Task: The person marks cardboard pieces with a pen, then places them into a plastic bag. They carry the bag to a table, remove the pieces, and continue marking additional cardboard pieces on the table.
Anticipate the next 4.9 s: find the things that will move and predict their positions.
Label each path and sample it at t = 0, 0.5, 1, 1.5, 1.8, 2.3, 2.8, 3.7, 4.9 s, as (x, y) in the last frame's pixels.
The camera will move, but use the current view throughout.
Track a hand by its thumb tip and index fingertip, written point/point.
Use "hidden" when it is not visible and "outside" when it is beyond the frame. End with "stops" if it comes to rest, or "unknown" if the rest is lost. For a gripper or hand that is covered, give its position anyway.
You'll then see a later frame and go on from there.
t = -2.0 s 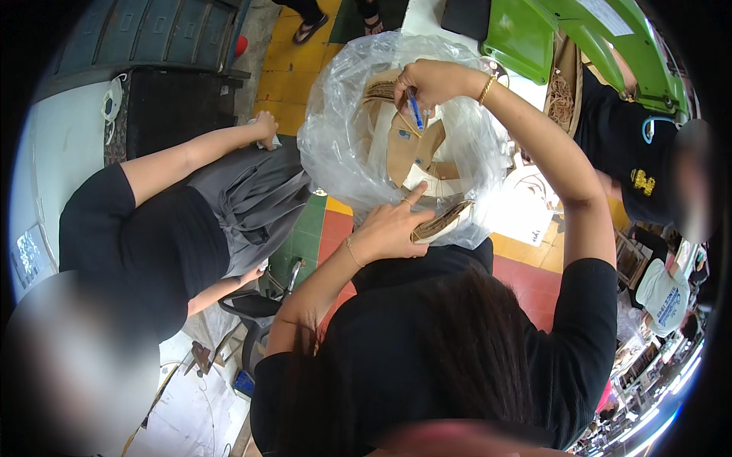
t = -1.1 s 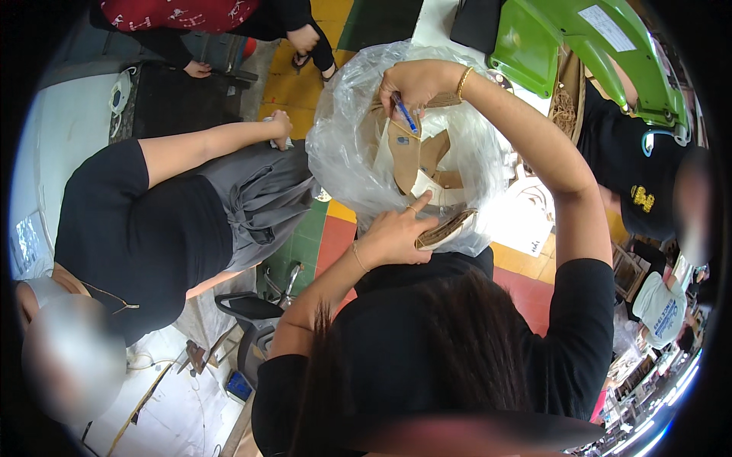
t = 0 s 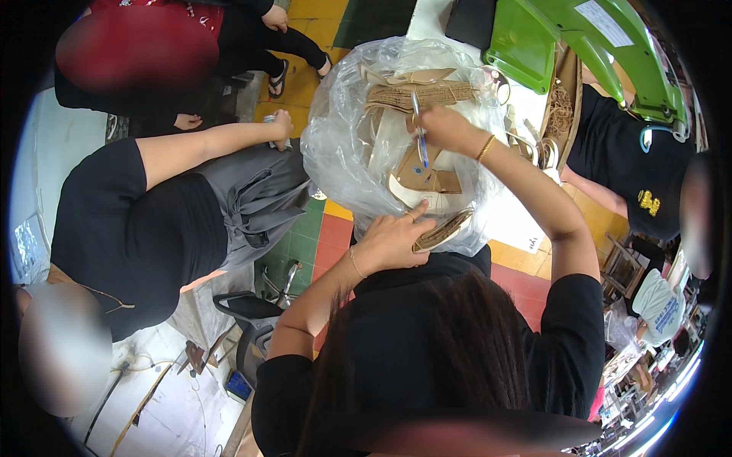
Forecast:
blue ballpoint pen: (420, 131) (428, 137) (437, 113) (513, 58) (518, 73) (444, 46) (447, 109) (538, 130) (512, 163)
banded bundle of white-faced cardboard pieces: (443, 231) (443, 234) (455, 226) (449, 238) (427, 227) (403, 217) (394, 211) (383, 211) (400, 214)
thin bundle of tan cardboard pieces: (416, 163) (417, 164) (410, 146) (474, 75) (500, 99) (419, 102) (406, 95) (411, 125) (383, 152)
left hand: (421, 254)/(429, 226) (421, 257)/(431, 227) (432, 252)/(441, 218) (425, 260)/(433, 233) (416, 257)/(412, 229) (409, 244)/(404, 210) (403, 233)/(401, 195) (388, 215)/(397, 179) (379, 199)/(371, 133)
right hand: (425, 137)/(413, 128) (433, 147)/(424, 138) (432, 113)/(423, 104) (499, 62)/(490, 46) (521, 82)/(509, 77) (440, 62)/(428, 45) (434, 110)/(433, 100) (491, 133)/(478, 111) (458, 158)/(446, 131)

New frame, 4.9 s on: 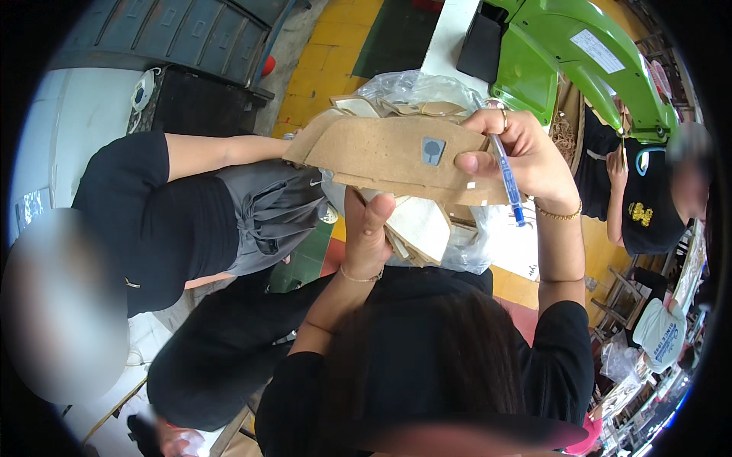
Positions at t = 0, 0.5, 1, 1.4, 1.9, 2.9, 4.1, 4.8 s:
blue ballpoint pen: (504, 169) (510, 175) (514, 191) (492, 217) (508, 223) (508, 204) (479, 188) (457, 140)
banded bundle of white-faced cardboard pieces: (406, 215) (408, 214) (406, 222) (395, 250) (399, 253) (407, 233) (395, 238) (355, 227)
thin bundle of tan cardboard pieces: (395, 157) (386, 150) (382, 159) (360, 191) (365, 195) (371, 172) (382, 189) (419, 103)
left hand: (389, 195)/(385, 145) (391, 182)/(386, 138) (390, 192)/(395, 144) (372, 225)/(384, 169) (360, 225)/(395, 162) (384, 209)/(396, 150) (378, 220)/(375, 172) (347, 216)/(359, 200)
right hand: (457, 164)/(449, 142) (457, 189)/(465, 157) (449, 221)/(489, 196) (432, 243)/(470, 223) (436, 255)/(482, 233) (457, 187)/(489, 201) (443, 189)/(452, 157) (447, 154)/(443, 143)

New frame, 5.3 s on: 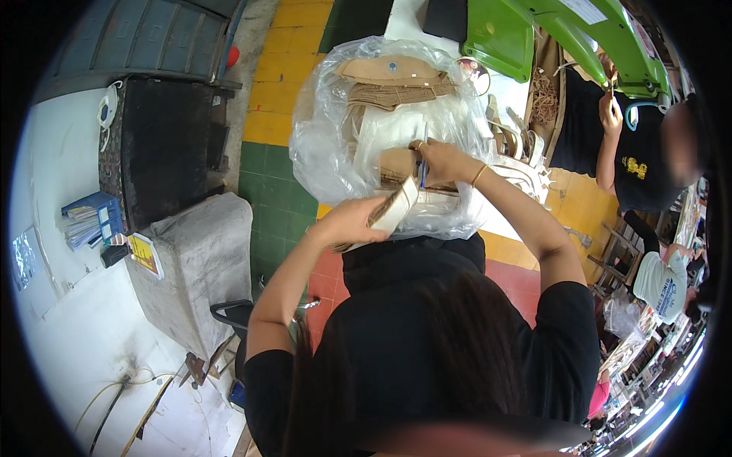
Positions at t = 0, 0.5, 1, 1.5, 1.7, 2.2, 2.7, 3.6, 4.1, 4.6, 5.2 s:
blue ballpoint pen: (423, 163) (432, 157) (442, 147) (475, 135) (490, 130) (535, 116) (470, 109) (426, 178) (428, 189) (430, 186) (490, 161)
banded bundle of white-faced cardboard pieces: (389, 210) (387, 231) (369, 189) (369, 171) (363, 166) (375, 182) (353, 211) (351, 205) (333, 200) (344, 193) (354, 199)
thick banded bundle of tan cardboard pieces: (409, 169) (417, 165) (425, 154) (479, 105) (461, 128) (493, 118) (404, 142) (325, 197) (299, 200) (319, 192) (328, 194)
banded bundle of curved tan cardboard pieces: (432, 200) (432, 200) (432, 200) (432, 200) (432, 200) (432, 200) (432, 200) (409, 178) (407, 179) (402, 178) (475, 119)
left hand: (386, 238)/(387, 203) (375, 257)/(383, 224) (378, 210)/(382, 175) (344, 146)/(387, 151) (330, 141)/(381, 137) (375, 146)/(386, 138) (384, 151)/(395, 144) (298, 168)/(347, 165) (310, 180)/(350, 162) (295, 174)/(346, 153) (305, 172)/(343, 155)
right hand: (423, 183)/(414, 146) (430, 176)/(419, 147) (439, 167)/(425, 133) (506, 99)/(460, 87) (483, 112)/(443, 103) (526, 101)/(474, 82) (438, 150)/(413, 103) (424, 181)/(418, 173) (425, 199)/(418, 175) (423, 201)/(413, 167) (456, 157)/(472, 106)

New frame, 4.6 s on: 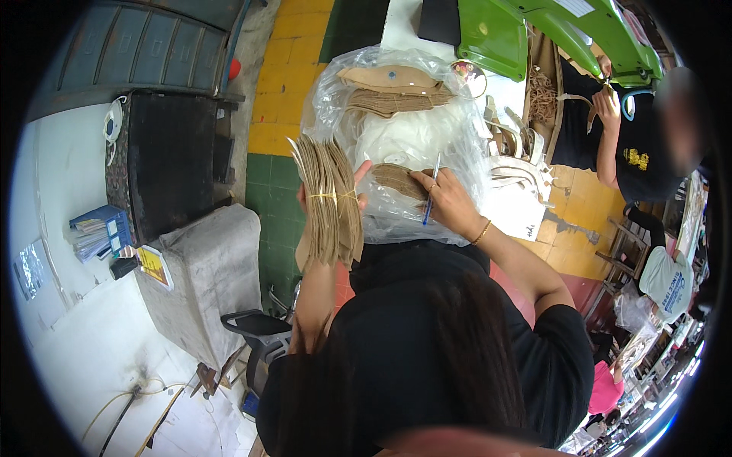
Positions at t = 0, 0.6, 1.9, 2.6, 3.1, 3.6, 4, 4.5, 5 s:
blue ballpoint pen: (432, 190) (488, 161) (444, 171) hidden hidden hidden hidden (442, 170) hidden
thick banded bundle of tan cardboard pieces: (324, 199) (333, 200) (386, 194) (359, 205) (371, 201) hidden hidden hidden (343, 219)
banded bundle of curved tan cardboard pieces: (405, 183) (471, 121) (365, 209) (337, 218) (348, 207) (369, 211) (374, 216) (373, 192) (321, 229)
small white paper tag: hidden hidden hidden hidden (382, 164) (368, 181) (378, 210) (337, 233) (313, 248)
left hand: (300, 183)/(349, 161) (310, 180)/(346, 163) (355, 178)/(377, 163) (320, 188)/(348, 174) (334, 171)/(363, 158) (383, 175)/(396, 157) (356, 175)/(386, 160) (338, 177)/(375, 176) (298, 207)/(332, 205)
right hand: (427, 204)/(415, 171) (455, 159)/(468, 108) (442, 167)/(431, 162) (401, 158)/(401, 149) (397, 163)/(395, 153) (387, 178)/(376, 161) (390, 202)/(382, 193) (352, 223)/(348, 214) (406, 171)/(401, 163)

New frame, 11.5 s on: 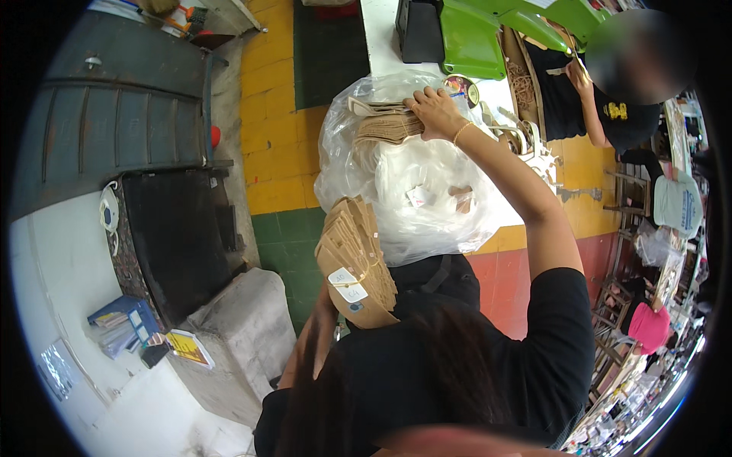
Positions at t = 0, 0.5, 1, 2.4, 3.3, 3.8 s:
thick banded bundle of tan cardboard pieces: hidden hidden (359, 239) (220, 37) outside outside
banded bundle of curved tan cardboard pieces: hidden hidden (340, 253) (205, 48) outside outside
wide stack of brown cardboard pieces: (391, 126) (424, 94) (410, 129) outside outside outside
small white paper tag: hidden hidden (335, 267) (199, 54) outside outside
large clear plastic bag: (409, 169) (419, 165) (403, 154) outside outside outside
right hand: (427, 130)/(407, 103) (447, 129)/(438, 103) (413, 164)/(422, 144) outside outside outside

